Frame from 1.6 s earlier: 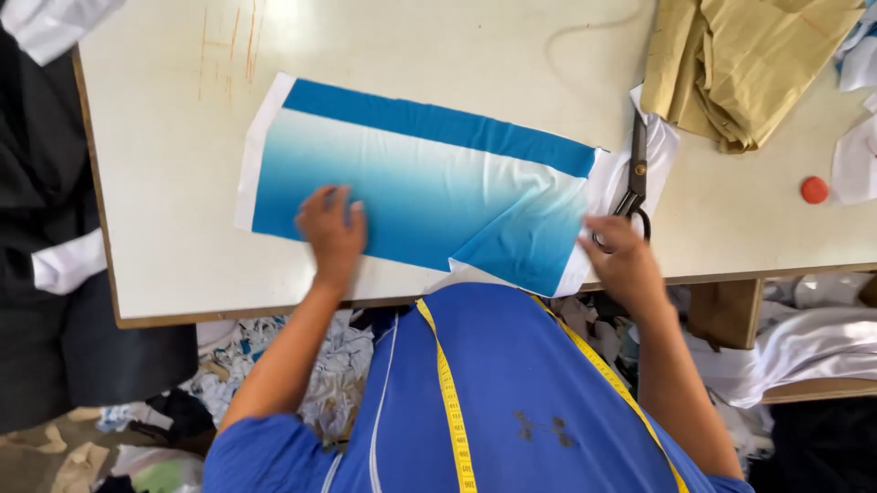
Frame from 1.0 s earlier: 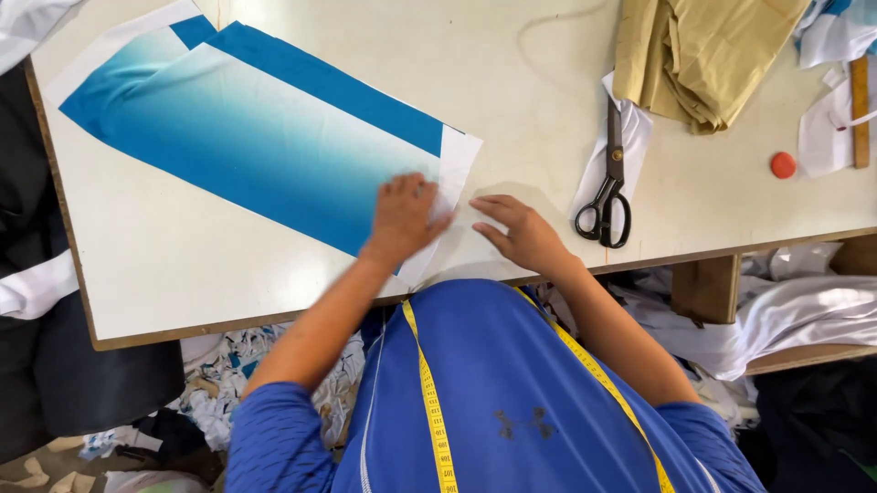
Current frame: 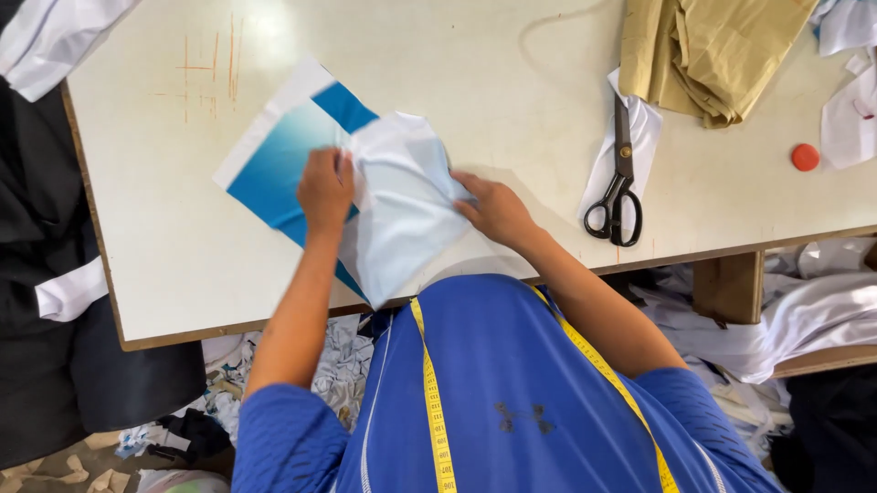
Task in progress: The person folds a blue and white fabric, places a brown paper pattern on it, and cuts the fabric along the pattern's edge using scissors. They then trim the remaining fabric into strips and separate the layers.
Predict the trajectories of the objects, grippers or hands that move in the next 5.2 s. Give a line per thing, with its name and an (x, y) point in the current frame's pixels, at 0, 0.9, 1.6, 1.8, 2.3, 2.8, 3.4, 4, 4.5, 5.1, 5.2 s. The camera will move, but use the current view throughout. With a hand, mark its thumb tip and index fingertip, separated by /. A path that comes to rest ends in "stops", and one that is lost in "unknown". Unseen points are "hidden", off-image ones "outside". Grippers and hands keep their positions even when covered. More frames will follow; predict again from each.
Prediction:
blue and white gradient fabric panel: (356, 192) (371, 191) (385, 192) (383, 187) (387, 180) (390, 174) (395, 171) (396, 171) (394, 169) (418, 173) (418, 170)
left hand: (346, 156)/(340, 159) (342, 211)/(339, 206) (380, 108)/(376, 109) (367, 116)/(372, 97) (372, 94)/(379, 80) (383, 90)/(389, 77) (395, 80)/(401, 78) (402, 87)/(411, 72) (354, 147)/(358, 134) (308, 150)/(308, 132) (305, 144)/(307, 136)
right hand: (458, 205)/(453, 173) (459, 242)/(451, 211) (479, 238)/(488, 236) (483, 231)/(481, 231) (491, 212)/(493, 191) (493, 218)/(491, 194) (496, 223)/(489, 197) (495, 225)/(488, 201) (471, 199)/(466, 175) (442, 217)/(445, 168) (442, 219)/(446, 168)

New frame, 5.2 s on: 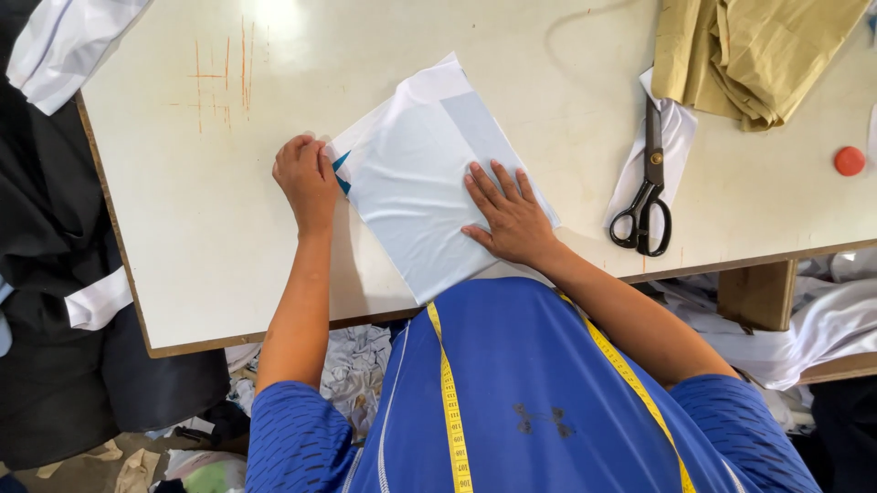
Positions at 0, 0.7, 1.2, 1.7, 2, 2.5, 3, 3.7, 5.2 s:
blue and white gradient fabric panel: (436, 178) (436, 181) (435, 180) (436, 178) (429, 166) (392, 139) (394, 145) (394, 137) (399, 128)
left hand: (321, 152)/(322, 144) (318, 148)/(318, 155) (325, 153)/(322, 158) (405, 151)/(407, 133) (439, 139)/(438, 108) (429, 127)/(433, 100) (402, 46)/(408, 37) (401, 68)/(405, 68) (449, 86)/(445, 41)
right hand: (461, 231)/(466, 178) (461, 231)/(464, 179) (462, 231)/(465, 179) (462, 232)/(466, 179) (463, 224)/(466, 176) (496, 238)/(499, 197) (494, 237)/(497, 201) (495, 232)/(499, 193) (494, 236)/(504, 198)

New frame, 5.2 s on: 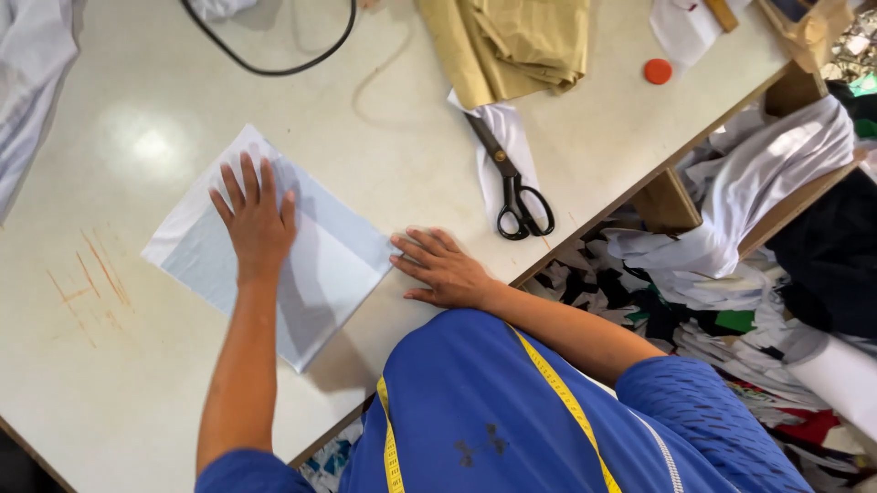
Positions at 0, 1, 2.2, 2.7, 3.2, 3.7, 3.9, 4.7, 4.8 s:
blue and white gradient fabric panel: (270, 248) (177, 329) stops
blue and white gradient fabric panel: hidden hidden outside (583, 8) (524, 140) (482, 245) (406, 236) (335, 316) (337, 326)
black tailor's scissors: (506, 167) (506, 188) (558, 150) stops
left hand: (290, 193)/(263, 159) (465, 233)/(460, 209) unknown
right hand: (401, 296)/(390, 261) (501, 201)/(507, 183) outside unknown

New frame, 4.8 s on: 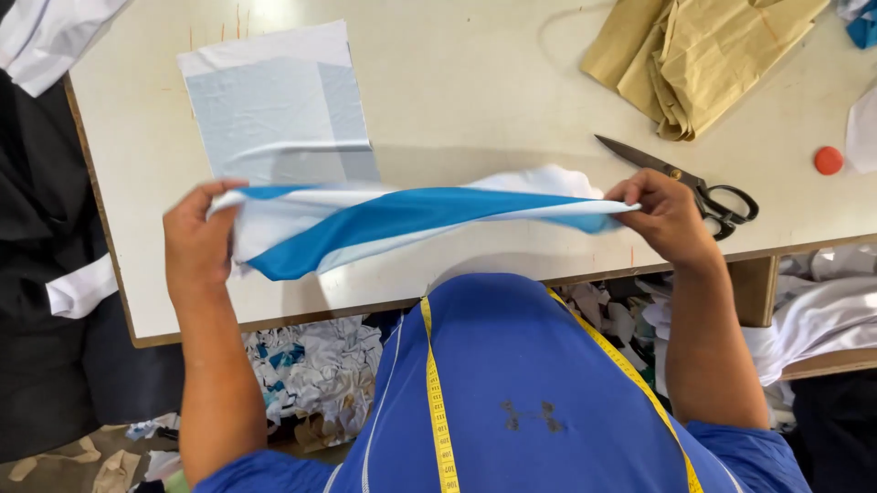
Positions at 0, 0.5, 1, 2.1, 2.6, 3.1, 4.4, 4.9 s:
blue and white gradient fabric panel: (418, 216) (498, 148) (590, 237) (633, 54) (464, 124) (453, 116) (471, 156) (467, 141)
left hand: (235, 211)/(237, 187) (427, 84)/(430, 63) (501, 210)/(498, 210) (504, 39)/(521, 0) (455, 251)/(449, 251) (546, 248)/(540, 237) (450, 86)/(445, 83) (436, 43)/(440, 41)
right hand: (608, 214)/(628, 206) (615, 221)/(625, 201) (836, 260)/(810, 262) (868, 121)/outside (623, 261)/(605, 249) (550, 226)/(554, 204) (558, 213)/(564, 198) (561, 191)/(564, 194)

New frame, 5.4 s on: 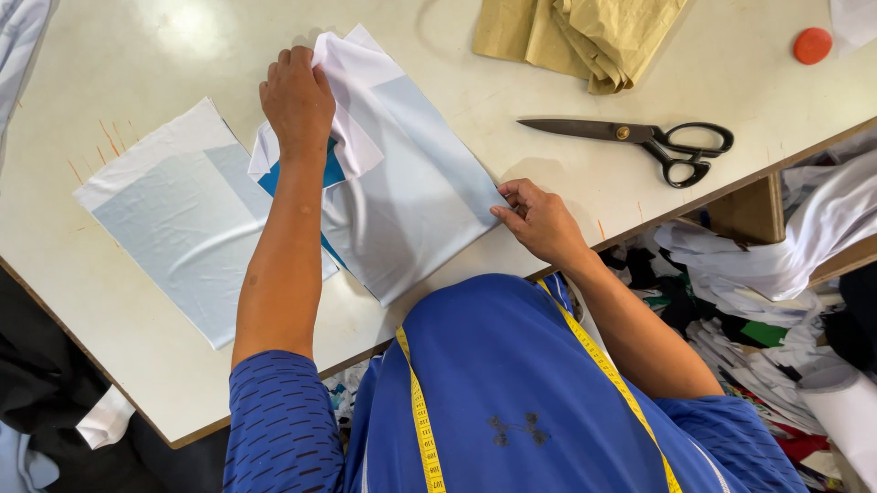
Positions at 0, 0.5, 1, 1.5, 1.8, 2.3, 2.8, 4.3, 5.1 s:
blue and white gradient fabric panel: (384, 171) (386, 171) (429, 179) (482, 244) (510, 272) (497, 269) (466, 278) (340, 355) (314, 256)
left hand: (310, 72)/(311, 67) (348, 65)/(335, 37) (304, 145)/(304, 143) (305, 287)/(290, 245) (324, 317)/(324, 309) (323, 330)/(323, 329) (314, 326)/(316, 321) (269, 390)/(265, 385) (231, 162)/(230, 152)
right hand: (497, 211)/(501, 197) (496, 209)/(499, 189) (552, 193)/(567, 156) (706, 191)/(748, 184) (716, 202)/(761, 149) (730, 195)/(742, 164) (672, 204)/(683, 186) (416, 294)/(412, 292) (423, 260)/(423, 260)

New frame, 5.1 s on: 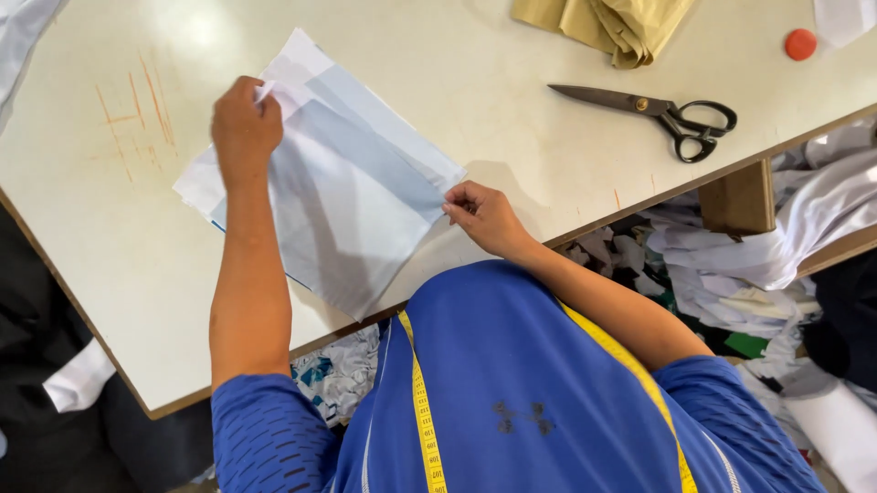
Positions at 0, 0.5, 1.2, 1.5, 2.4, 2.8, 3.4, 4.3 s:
blue and white gradient fabric panel: (336, 199) (348, 165) (350, 162) (354, 162) (348, 162) (347, 160) (349, 150) (369, 169)
left hand: (262, 98)/(260, 90) (285, 67)/(285, 58) (281, 69)/(285, 59) (279, 66)/(280, 61) (278, 70)/(280, 61) (294, 61)/(263, 20) (345, 98)/(343, 68) (240, 78)/(240, 74)
right hand: (447, 205)/(447, 207) (463, 180)/(464, 180) (466, 171)/(463, 164) (466, 197)/(457, 177) (469, 201)/(457, 178) (468, 203)/(457, 181) (468, 210)/(460, 184) (396, 211)/(390, 159)

